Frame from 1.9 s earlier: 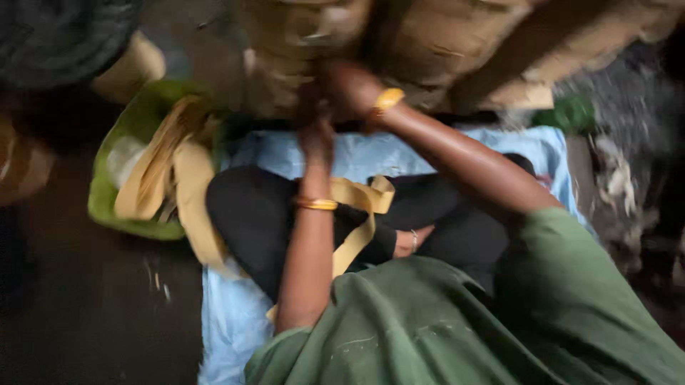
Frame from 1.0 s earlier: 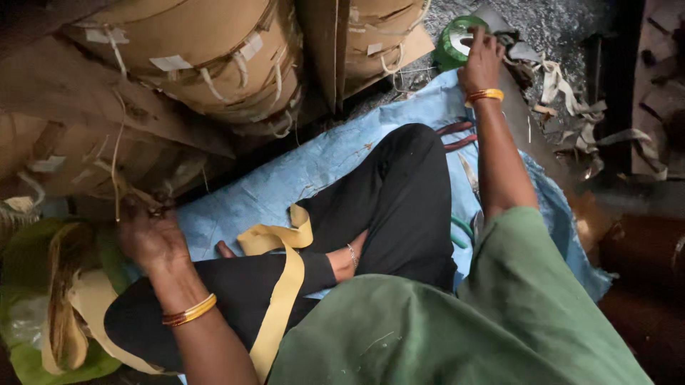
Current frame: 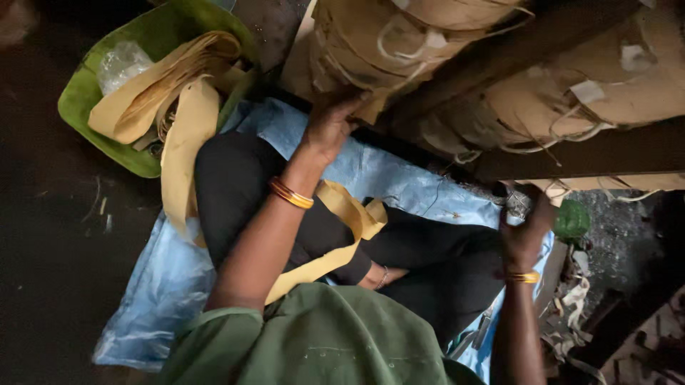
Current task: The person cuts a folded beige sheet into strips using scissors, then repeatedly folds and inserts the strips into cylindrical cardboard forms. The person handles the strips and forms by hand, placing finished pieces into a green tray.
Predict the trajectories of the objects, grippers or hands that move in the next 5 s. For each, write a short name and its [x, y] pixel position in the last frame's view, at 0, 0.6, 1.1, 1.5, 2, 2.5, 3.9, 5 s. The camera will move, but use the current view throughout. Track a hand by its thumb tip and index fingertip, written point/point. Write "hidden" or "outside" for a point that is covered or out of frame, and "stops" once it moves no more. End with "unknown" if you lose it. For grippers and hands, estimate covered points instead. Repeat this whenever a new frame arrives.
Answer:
narrow beige paper wrapping strip: [369, 107] [378, 98] [386, 89] hidden hidden hidden hidden hidden
left hand: [361, 98]/[364, 90] [372, 94]/[375, 98] [370, 103]/[378, 82] [387, 97]/[385, 73] [382, 91]/[388, 76] [372, 92]/[378, 81] [371, 95]/[379, 81] [361, 105]/[366, 89]
right hand: [512, 206]/[529, 190] [405, 127]/[402, 103] [377, 125]/[379, 112] [384, 93]/[371, 75] [405, 101]/[393, 77] [389, 108]/[372, 85] [388, 93]/[394, 75] [370, 114]/[388, 85]

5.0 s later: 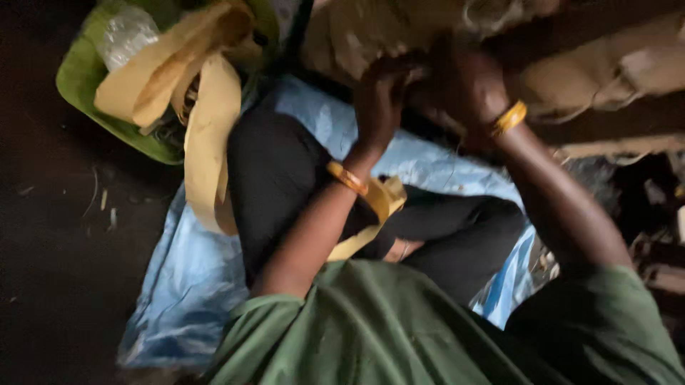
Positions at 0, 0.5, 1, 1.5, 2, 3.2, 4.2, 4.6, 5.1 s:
long beige paper strip: [379, 214] [379, 214] [385, 228] [439, 221] [383, 239] [390, 213] stops
short folded beige paper strip: hidden hidden hidden hidden [470, 245] [491, 228] [486, 250] [480, 251] [473, 251]
left hand: [404, 76]/[411, 59] [355, 88]/[348, 90] [405, 222]/[411, 206] [435, 217]/[426, 212] [440, 218]/[433, 214] [465, 235]/[464, 224] [462, 219]/[469, 220] [458, 220]/[467, 227] [464, 228]/[466, 228]
right hand: [416, 86]/[435, 55] [396, 202]/[397, 182] [454, 234]/[451, 219] [510, 256]/[510, 254] [509, 253]/[526, 239] [528, 217]/[520, 214] [516, 272]/[516, 271] [502, 277]/[503, 275] [489, 268]/[497, 266]

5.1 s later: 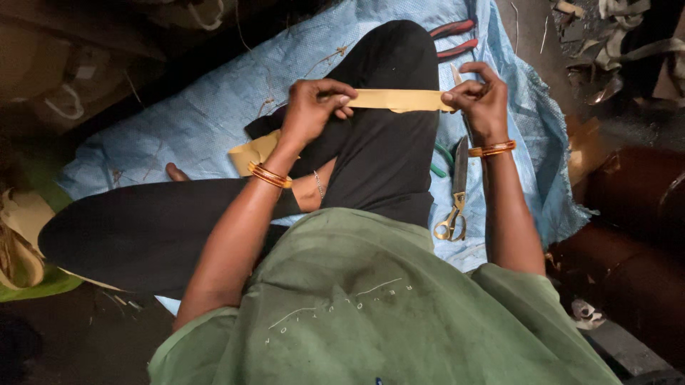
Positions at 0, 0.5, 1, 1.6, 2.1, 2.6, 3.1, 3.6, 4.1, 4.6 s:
short folded beige paper strip: [398, 101] [387, 86] [310, 126] [235, 148] [170, 170] [151, 195] [78, 120] [53, 131] [14, 148] [6, 144]
left hand: [351, 94]/[356, 90] [327, 104]/[334, 101] [273, 172]/[280, 161] [222, 159]/[228, 144] [123, 126]/[116, 104] [91, 154]/[78, 126] outside outside outside outside
right hand: [446, 95]/[455, 83] [463, 28]/[463, 25] outside outside [177, 150]/[129, 127] [114, 117]/[76, 117] [18, 73]/[30, 75] outside outside outside

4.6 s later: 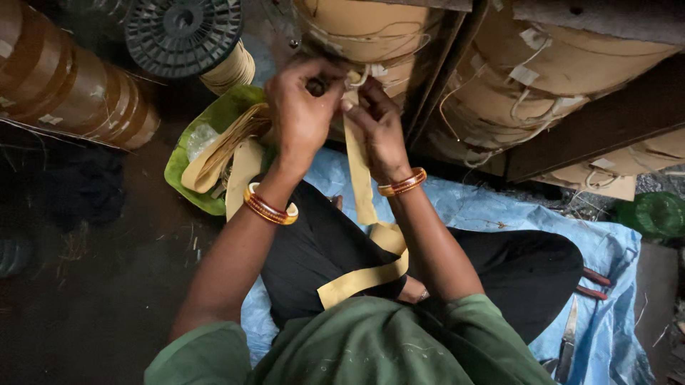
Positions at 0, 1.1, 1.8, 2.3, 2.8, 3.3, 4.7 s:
short folded beige paper strip: [358, 155] [367, 94] [384, 106] [396, 124] [337, 39] [350, 41] [373, 113]
left hand: [346, 78]/[338, 67] [363, 107]/[362, 92] [363, 99]/[362, 75] [363, 96]/[357, 77] [371, 96]/[357, 76] [368, 105]/[363, 83] [373, 129]/[361, 114]
right hand: [345, 106]/[344, 84] [378, 102]/[369, 90] [389, 115]/[394, 113] [385, 84]/[387, 91] [376, 93]/[361, 80] [372, 75]/[367, 66] [366, 78]/[368, 74]

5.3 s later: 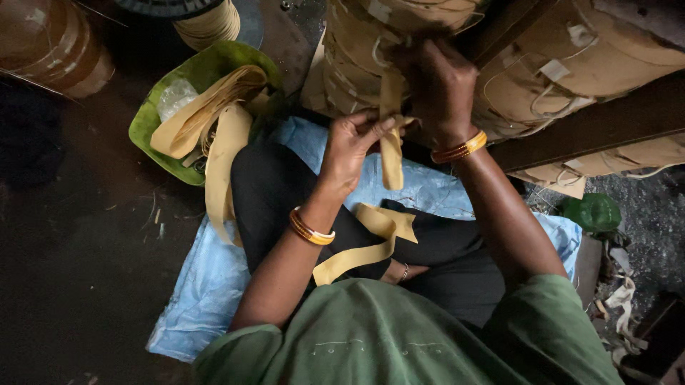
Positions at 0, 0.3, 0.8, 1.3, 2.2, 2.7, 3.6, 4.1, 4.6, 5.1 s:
short folded beige paper strip: [391, 128] [380, 128] [374, 127] [370, 108] [378, 21] [425, 24] [405, 37] [377, 83] [378, 95] [374, 104]
left hand: [390, 122]/[395, 120] [381, 116]/[387, 121] [375, 108]/[380, 123] [361, 74]/[379, 88] [375, 56]/[375, 54] [363, 84]/[368, 59] [369, 67]/[375, 63] [354, 91]/[366, 90] [360, 98]/[349, 80] [362, 119]/[362, 106]
right hand: [405, 61]/[402, 55] [405, 61]/[402, 56] [412, 73]/[402, 57] [400, 67]/[407, 53] [390, 75]/[389, 48] [389, 76]/[387, 64] [396, 72]/[393, 63] [398, 72]/[388, 60] [398, 74]/[386, 58] [389, 73]/[384, 58]

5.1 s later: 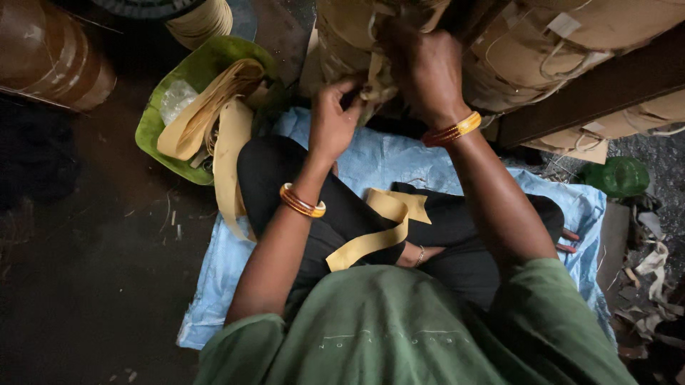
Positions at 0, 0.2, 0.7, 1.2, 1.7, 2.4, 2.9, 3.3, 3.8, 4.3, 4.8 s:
short folded beige paper strip: [376, 80] [375, 94] [380, 98] [373, 96] [379, 101] [377, 103] [371, 101] [372, 103] [369, 106] [351, 71] outside
left hand: [365, 98]/[364, 84] [366, 104]/[354, 86] [378, 88]/[380, 82] [372, 91]/[376, 84] [381, 93]/[379, 93] [380, 94]/[380, 85] [374, 94]/[358, 66] [373, 94]/[373, 73] [375, 92]/[374, 62] [344, 58]/[345, 33] [366, 37]/[368, 30]
right hand: [388, 43]/[381, 28] [387, 43]/[379, 30] [386, 45]/[380, 32] [399, 76]/[391, 36] [401, 47]/[386, 32] [391, 48]/[395, 39] [387, 50]/[403, 35] [382, 44]/[386, 27] [404, 55]/[398, 41] [391, 47]/[385, 33] [388, 31]/[414, 9]

